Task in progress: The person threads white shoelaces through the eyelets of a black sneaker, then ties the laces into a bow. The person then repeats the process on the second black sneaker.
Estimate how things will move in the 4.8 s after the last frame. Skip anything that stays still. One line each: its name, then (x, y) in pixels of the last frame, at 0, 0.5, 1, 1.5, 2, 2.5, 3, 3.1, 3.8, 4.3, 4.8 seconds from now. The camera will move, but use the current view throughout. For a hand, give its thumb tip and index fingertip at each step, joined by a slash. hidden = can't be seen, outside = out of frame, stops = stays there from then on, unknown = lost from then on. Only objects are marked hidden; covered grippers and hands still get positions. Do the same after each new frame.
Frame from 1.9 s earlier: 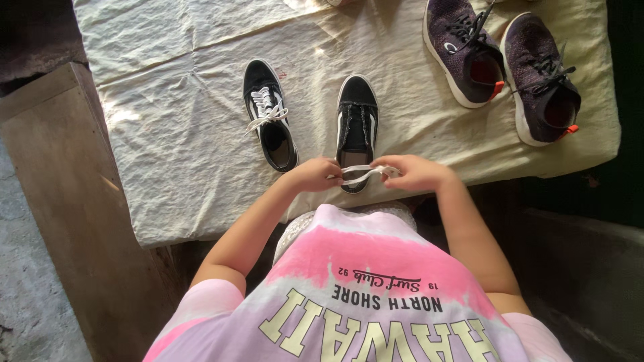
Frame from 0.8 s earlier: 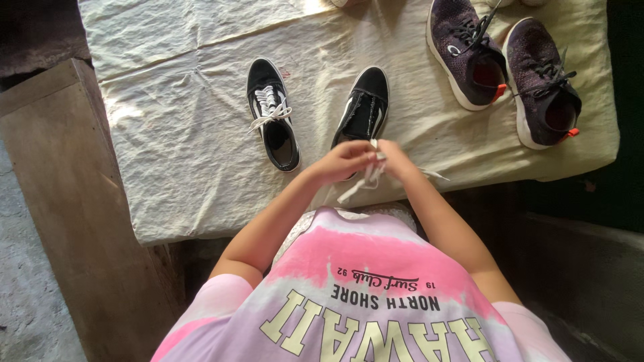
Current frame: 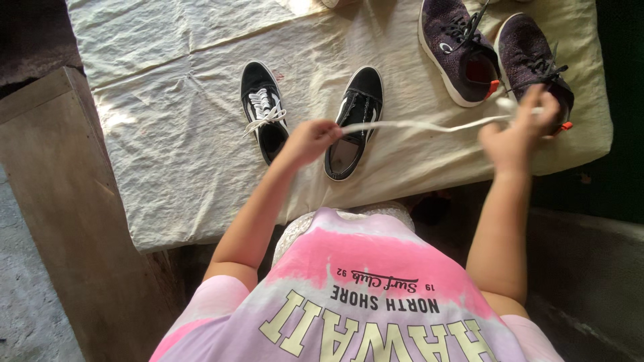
black sneaker with white stripe: (355, 122) (355, 122) (353, 131) (351, 142) stops
white shoelace: (443, 128) (470, 127) (466, 126) (469, 127) (469, 129) (466, 130) (465, 129) (465, 128) (462, 128) (457, 128) (454, 128)
left hand: (338, 132)/(338, 132) (370, 159)/(371, 152) (348, 186)/(340, 184) (356, 128)/(357, 120) (360, 129)/(360, 130) (362, 128)/(361, 126) (353, 127)/(352, 125) (356, 128)/(352, 124) (356, 125)/(356, 121) (305, 110)/(307, 110) (335, 103)/(337, 98)
right hand: (500, 123)/(535, 82) (375, 165)/(375, 163) (410, 145)/(403, 141) (385, 128)/(387, 127) (372, 123)/(375, 122) (369, 125)/(371, 123) (362, 126)/(366, 125) (364, 123)/(369, 121) (360, 131)/(365, 123) (368, 124)/(372, 120) (349, 109)/(343, 108)

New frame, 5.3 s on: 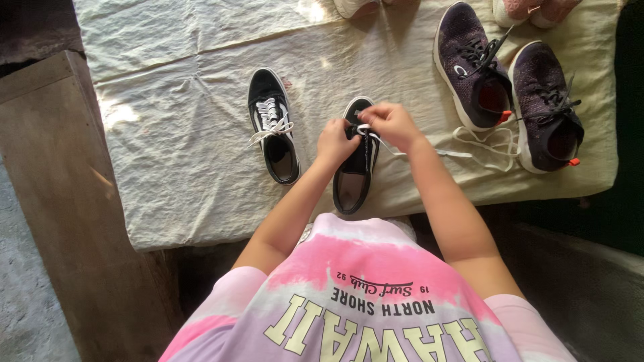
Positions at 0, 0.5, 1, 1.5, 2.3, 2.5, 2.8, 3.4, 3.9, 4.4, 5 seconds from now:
white shoelace: (461, 151) (464, 150) (463, 148) (462, 147) (433, 150) (419, 144) (394, 145) (394, 141) (404, 138) (398, 149) (409, 163)
left hand: (356, 135)/(347, 125) (347, 129)/(347, 127) (351, 132)/(349, 128) (350, 130)/(348, 128) (281, 88)/(286, 89) (239, 81)/(242, 77) (276, 97)/(265, 89) (355, 124)/(347, 125) (335, 121)/(332, 129) (343, 132)/(346, 135) (362, 124)/(354, 124)
right hand: (365, 116)/(362, 116) (357, 130)/(362, 130) (357, 127)/(358, 130) (356, 126)/(358, 129) (371, 142)/(388, 120) (379, 143)/(393, 127) (392, 132)/(386, 140) (397, 142)/(398, 151) (436, 149)/(431, 154) (380, 127)/(387, 141) (377, 141)/(382, 151)

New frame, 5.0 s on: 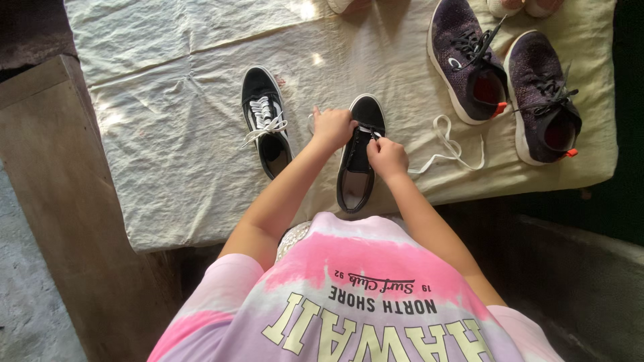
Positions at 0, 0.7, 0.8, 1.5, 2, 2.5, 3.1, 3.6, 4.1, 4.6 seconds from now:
white shoelace: (402, 161) (381, 135) (380, 135) (376, 133) (381, 134) (382, 134) (395, 135) (406, 137) (410, 134) (420, 150)
left hand: (355, 123)/(347, 123) (299, 102)/(297, 108) (298, 119)/(291, 119) (342, 128)/(341, 126) (334, 122)/(331, 129) (339, 120)/(336, 119) (327, 130)/(332, 136) (346, 115)/(355, 117) (389, 116)/(402, 112) (406, 146)/(409, 150)
right hand: (370, 140)/(376, 150) (374, 138)/(377, 148) (376, 137)/(379, 147) (377, 133)/(378, 137) (399, 139)/(397, 144) (408, 143)/(407, 150) (447, 147)/(442, 154) (491, 153)/(470, 158) (455, 148)/(458, 135) (455, 149)/(458, 122)

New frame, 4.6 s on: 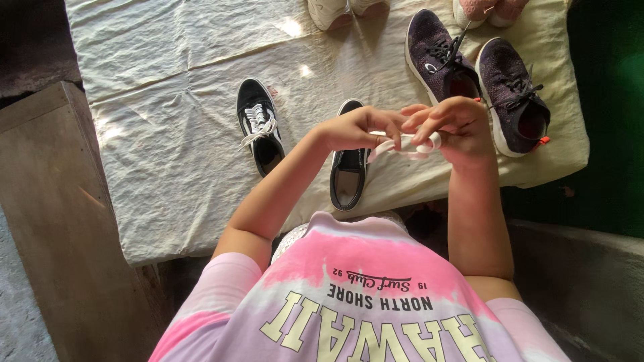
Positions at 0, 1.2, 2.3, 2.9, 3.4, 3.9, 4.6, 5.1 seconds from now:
white shoelace: (402, 147) (433, 120) (360, 145) (356, 140) (355, 138) (357, 137) (385, 149) (398, 161)
left hand: (390, 146)/(393, 149) (340, 99)/(346, 95) (331, 127)/(328, 133) (290, 120)/(291, 125) (292, 125)/(293, 128) (272, 117)/(274, 115) (309, 69)/(303, 56) (406, 68)/(408, 62)
right hand: (433, 142)/(433, 117) (569, 132)/(575, 122) (359, 149)/(361, 158) (362, 148)/(364, 159) (374, 142)/(372, 150) (420, 115)/(417, 114) (515, 86)/(508, 74) (468, 83)/(470, 70)

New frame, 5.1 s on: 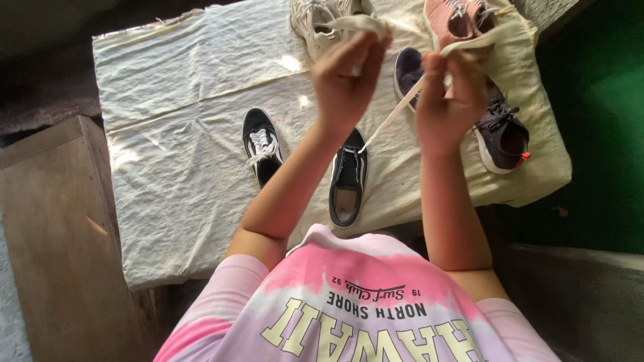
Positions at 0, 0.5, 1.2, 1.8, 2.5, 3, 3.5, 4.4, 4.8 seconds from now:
white shoelace: (382, 126) (374, 126) (360, 155) (354, 155) (380, 142) (392, 148) (404, 142) (388, 150) (385, 155)
left hand: (383, 42)/(384, 37) (284, 64)/(253, 57) (335, 142)/(332, 147) (320, 151)/(323, 154) (372, 142)/(376, 133) (383, 154)/(380, 152) (371, 150)/(369, 147) (405, 175)/(404, 172) (390, 188)/(388, 182)
right hand: (434, 55)/(435, 46) (455, 88)/(458, 75) (345, 170)/(359, 165) (358, 165)/(359, 169) (424, 129)/(419, 126) (450, 134)/(448, 130) (541, 131)/(544, 126) (419, 157)/(412, 154) (418, 162)/(413, 155)

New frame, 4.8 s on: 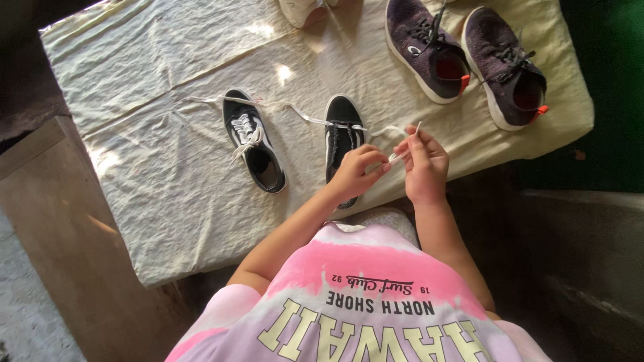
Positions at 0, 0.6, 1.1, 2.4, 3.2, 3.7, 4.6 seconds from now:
black sneaker with white stripe: (344, 147) (340, 151) (355, 153) (363, 148) stops
white shoelace: (377, 132) (361, 130) (344, 129) (351, 125) (345, 124) (347, 124) (332, 122)
left hand: (386, 167)/(384, 160) (327, 141)/(327, 132) (344, 138)/(343, 132) (335, 126)/(339, 129) (282, 130)/(270, 120) (344, 128)/(337, 130) (276, 130)/(276, 130)
right hand: (415, 136)/(408, 128) (409, 137)/(408, 127) (356, 136)/(358, 135) (362, 140)/(364, 128) (402, 128)/(401, 124) (407, 110)/(409, 107) (372, 149)/(378, 139)

